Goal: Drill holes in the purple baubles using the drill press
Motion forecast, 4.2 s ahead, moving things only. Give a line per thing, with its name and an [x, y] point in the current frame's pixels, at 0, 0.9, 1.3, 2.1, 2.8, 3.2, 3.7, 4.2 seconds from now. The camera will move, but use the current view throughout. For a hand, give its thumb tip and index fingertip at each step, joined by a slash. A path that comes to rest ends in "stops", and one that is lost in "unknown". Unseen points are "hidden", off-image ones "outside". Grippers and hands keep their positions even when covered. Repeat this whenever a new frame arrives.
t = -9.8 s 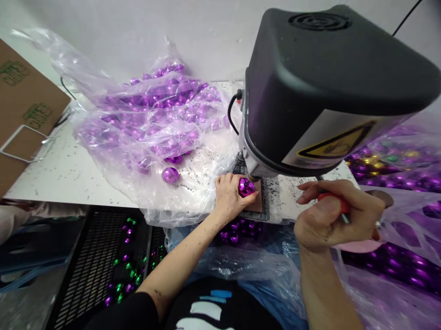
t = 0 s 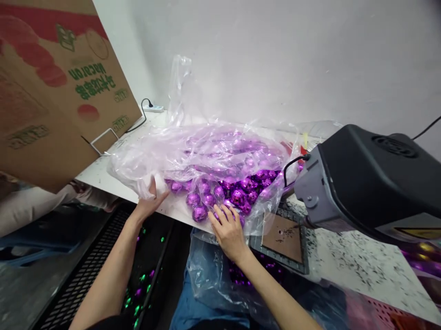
drill press lever with red grip: hidden [432, 194] [432, 194] [432, 194] outside outside [407, 277] [394, 272]
shiny purple bauble: hidden [256, 208] [278, 234] [290, 230] stops
left hand: [169, 196]/[158, 185] [263, 219]/[257, 198] [284, 244]/[277, 223] [296, 235]/[290, 220] stops
right hand: [213, 225]/[208, 213] [316, 286]/[306, 270] [335, 273]/[322, 262] [337, 270]/[323, 261] outside/[422, 180] outside/[430, 216] [388, 258]/[380, 249] [389, 260]/[372, 253]

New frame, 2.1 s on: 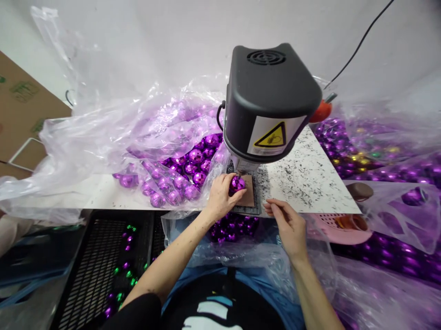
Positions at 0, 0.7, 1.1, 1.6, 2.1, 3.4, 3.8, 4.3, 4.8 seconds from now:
drill press lever with red grip: [321, 111] [329, 106] [332, 126] [306, 190] [299, 190] [337, 118] [333, 112] stops
shiny purple bauble: hidden hidden hidden hidden hidden hidden [199, 168] [224, 185] [239, 185]
left hand: [243, 188]/[237, 176] [243, 189]/[238, 177] [244, 189]/[238, 178] [243, 189]/[239, 178] [244, 190]/[238, 177] [200, 169]/[206, 158] [206, 177]/[202, 157] [231, 187]/[226, 177] [246, 191]/[239, 177]
right hand: [272, 204]/[267, 202] [335, 83]/[304, 98] [313, 106]/[308, 131] [287, 181]/[282, 175] [287, 181]/[279, 180] [326, 92]/[309, 117] [321, 88]/[309, 116] [331, 85]/[310, 116] [327, 87]/[312, 114]

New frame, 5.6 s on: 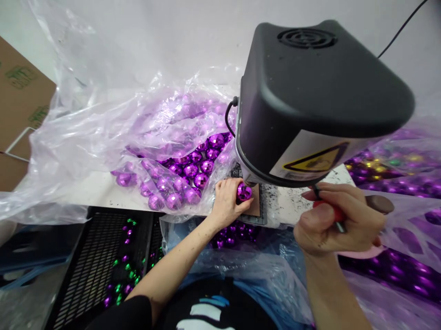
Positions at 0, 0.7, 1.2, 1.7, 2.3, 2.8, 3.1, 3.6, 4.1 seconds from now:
drill press lever with red grip: [329, 211] [314, 210] [371, 146] [384, 136] [383, 133] [380, 128] [383, 123] [365, 168] [326, 210]
shiny purple bauble: hidden hidden hidden [200, 181] [212, 186] [238, 192] [243, 191] stops
left hand: [248, 197]/[245, 183] [249, 197]/[244, 182] [249, 204]/[242, 188] [205, 180]/[204, 174] [207, 183]/[215, 177] [245, 199]/[240, 182] [250, 200]/[245, 183] stops
right hand: [310, 200]/[308, 196] [299, 205]/[291, 199] [402, 137]/[340, 140] [425, 120]/[342, 133] [418, 108]/[345, 130] [405, 107]/[344, 129] [408, 99]/[346, 127] [375, 150]/[341, 152] [310, 200]/[306, 199]

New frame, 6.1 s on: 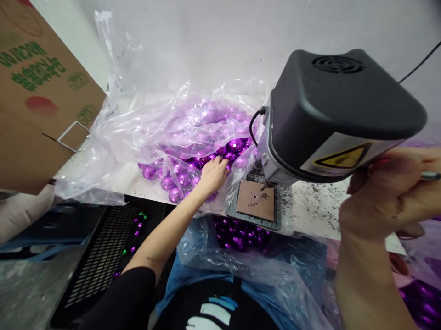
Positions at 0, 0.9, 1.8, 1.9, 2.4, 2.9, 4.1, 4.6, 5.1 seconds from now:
drill press lever with red grip: [389, 169] [410, 131] [409, 125] [410, 126] [413, 127] [387, 181] [334, 214] [411, 142] [415, 134]
shiny purple bauble: [225, 168] [247, 188] [255, 194] [256, 194] [261, 193] [260, 194] [260, 194] [259, 195] hidden
left hand: [229, 169]/[228, 165] [255, 191]/[248, 181] [257, 200]/[258, 184] [256, 199]/[258, 184] [266, 200]/[261, 185] [266, 200]/[261, 186] [267, 200]/[261, 185] [267, 201]/[260, 185] [242, 226]/[241, 204]
right hand: [415, 157]/[361, 158] [440, 107]/[373, 136] [433, 106]/[381, 135] [431, 105]/[381, 135] [426, 112]/[371, 134] [391, 173]/[360, 167] [320, 208]/[309, 201] [437, 128]/[366, 141] [421, 107]/[364, 131]

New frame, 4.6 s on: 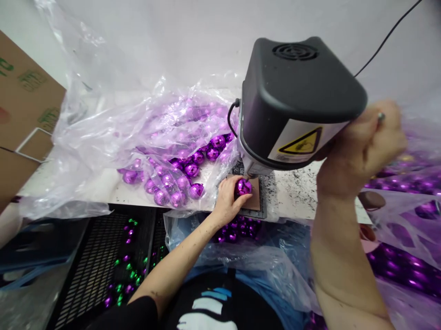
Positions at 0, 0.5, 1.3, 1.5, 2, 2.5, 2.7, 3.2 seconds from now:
drill press lever with red grip: [362, 126] [365, 118] [362, 112] stops
shiny purple bauble: [196, 191] [196, 191] [210, 184] [226, 191] [238, 188] [243, 186] [233, 182] [238, 186]
left hand: [251, 193]/[244, 178] [229, 220]/[227, 199] [215, 189]/[210, 169] [228, 190]/[228, 178] [246, 193]/[241, 179] [251, 191]/[244, 178] [240, 185]/[234, 176] [245, 190]/[240, 178]
right hand: [378, 111]/[329, 128] [366, 92]/[326, 118] [374, 96]/[335, 124] [377, 96]/[339, 123] [375, 94]/[335, 122] [379, 92]/[333, 123] [375, 92]/[330, 121] [375, 94]/[327, 120]

